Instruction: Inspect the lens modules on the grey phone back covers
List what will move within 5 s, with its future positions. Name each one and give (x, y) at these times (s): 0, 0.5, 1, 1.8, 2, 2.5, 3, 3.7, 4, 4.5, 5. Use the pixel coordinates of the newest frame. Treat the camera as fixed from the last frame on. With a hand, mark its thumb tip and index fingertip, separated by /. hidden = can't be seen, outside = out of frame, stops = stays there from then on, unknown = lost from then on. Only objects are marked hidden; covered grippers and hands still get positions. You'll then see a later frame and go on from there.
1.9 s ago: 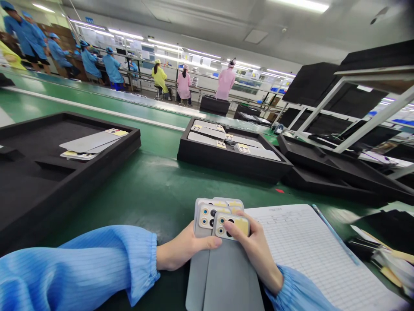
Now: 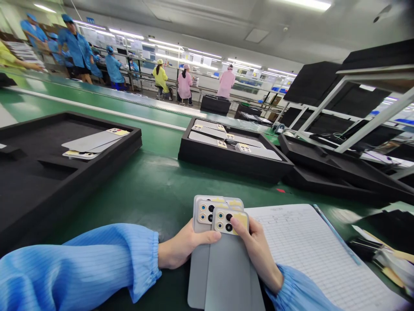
stack of grey phone back covers: (225, 255) (225, 255) (224, 254) (225, 245) (224, 243) (219, 249) (221, 252) (223, 255) (222, 257) (221, 261) (222, 261)
left hand: (222, 235)/(225, 218) (222, 234)/(225, 217) (220, 228)/(222, 214) (211, 223)/(219, 223) (207, 224)/(213, 219) (211, 223)/(212, 216) (217, 227)/(224, 220) (223, 236)/(230, 221) (225, 243)/(232, 231) (228, 255)/(238, 246) (228, 254)/(238, 246)
right hand: (231, 215)/(224, 217) (228, 218)/(223, 218) (227, 218)/(222, 217) (253, 202)/(248, 199) (252, 201)/(250, 193) (236, 211)/(245, 187) (232, 217)/(224, 212) (224, 229)/(223, 221) (223, 229)/(223, 219) (230, 221)/(221, 224) (231, 221)/(222, 221)

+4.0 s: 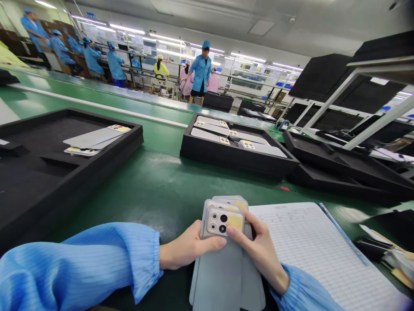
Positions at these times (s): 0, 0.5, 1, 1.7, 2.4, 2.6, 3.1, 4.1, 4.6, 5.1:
stack of grey phone back covers: (225, 256) (224, 260) (224, 260) (225, 256) (234, 242) (232, 244) (222, 252) (223, 258) stops
left hand: (228, 242)/(235, 229) (231, 254)/(241, 245) (231, 253)/(241, 245) (219, 220)/(233, 228) (220, 225)/(226, 223) (224, 234)/(230, 228) (225, 235)/(233, 231) (222, 222)/(219, 245) (224, 231)/(232, 237) (222, 228)/(232, 223)
right hand: (226, 228)/(226, 217) (233, 220)/(224, 222) (234, 220)/(225, 220) (228, 224)/(222, 215) (262, 201)/(256, 194) (257, 200)/(252, 191) (236, 218)/(240, 191) (225, 229)/(217, 220) (226, 233)/(218, 222) (223, 235)/(217, 223)

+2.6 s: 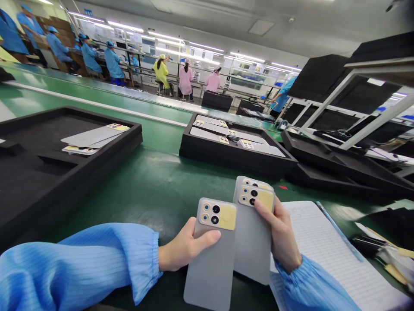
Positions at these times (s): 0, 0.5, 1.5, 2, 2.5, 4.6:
stack of grey phone back covers: (232, 242) (221, 250) (223, 256) (226, 256) (225, 256) (233, 207)
left hand: (223, 232)/(229, 226) (224, 233)/(233, 229) (222, 220)/(218, 243) (224, 229)/(231, 235) (222, 226)/(232, 222) (242, 224)/(242, 210)
right hand: (256, 199)/(251, 190) (235, 216)/(239, 190) (224, 227)/(216, 218) (226, 231)/(218, 220) (223, 233)/(216, 222) (245, 251)/(279, 177)

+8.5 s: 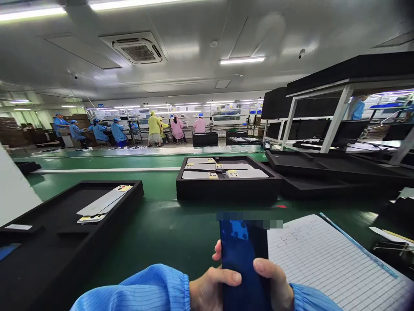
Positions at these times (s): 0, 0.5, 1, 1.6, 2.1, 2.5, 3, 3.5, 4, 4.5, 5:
stack of grey phone back covers: (245, 266) (223, 275) (210, 284) (215, 289) (216, 300) (217, 300) (215, 299) (215, 297) (216, 297) (216, 296) (217, 294)
right hand: (258, 261)/(226, 249) (238, 265)/(218, 254) (223, 248)/(218, 237) (218, 260)/(219, 234) (219, 259)/(218, 234) (218, 261)/(217, 235) (219, 262)/(217, 235) (218, 263)/(218, 235) (218, 263)/(217, 236) (218, 263)/(217, 236) (218, 267)/(217, 235)

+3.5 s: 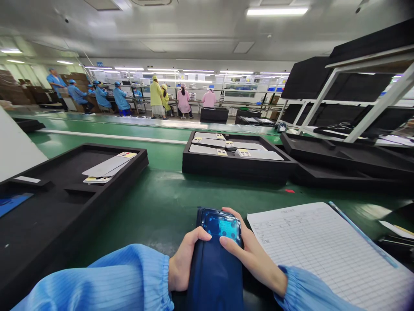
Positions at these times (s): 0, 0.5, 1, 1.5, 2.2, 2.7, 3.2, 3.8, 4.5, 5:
stack of grey phone back covers: (217, 261) (218, 262) (218, 261) (219, 259) (220, 261) (219, 261) (218, 260) (219, 259) (224, 241) (225, 242)
left hand: (210, 235)/(227, 249) (210, 237)/(227, 246) (210, 237)/(226, 245) (211, 248)/(227, 252) (210, 247)/(229, 252) (210, 245)/(229, 253) (209, 244)/(227, 251) (208, 234)/(226, 243) (204, 225)/(214, 230) (204, 222)/(215, 228)
right hand: (223, 235)/(223, 210) (224, 235)/(223, 210) (223, 235)/(222, 210) (223, 238)/(223, 210) (223, 248)/(224, 209) (223, 248)/(224, 211) (222, 245)/(223, 210) (223, 235)/(220, 212) (242, 211)/(246, 190) (241, 212)/(234, 206)

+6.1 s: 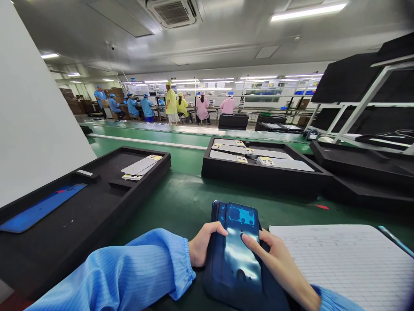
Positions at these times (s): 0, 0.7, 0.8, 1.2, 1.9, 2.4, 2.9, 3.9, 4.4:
stack of grey phone back covers: (238, 256) (239, 261) (240, 262) (240, 262) (239, 262) (240, 261) (244, 262) (249, 249) (242, 256)
left hand: (225, 232)/(240, 240) (224, 238)/(235, 247) (225, 237)/(235, 247) (225, 238)/(235, 246) (224, 236)/(232, 243) (224, 237)/(233, 244) (233, 246)/(243, 236) (226, 237)/(235, 238) (236, 248)/(246, 236)
right hand: (243, 235)/(243, 247) (247, 234)/(244, 247) (247, 234)/(245, 247) (247, 233)/(248, 248) (262, 224)/(258, 247) (265, 223)/(253, 243) (246, 235)/(247, 245) unknown

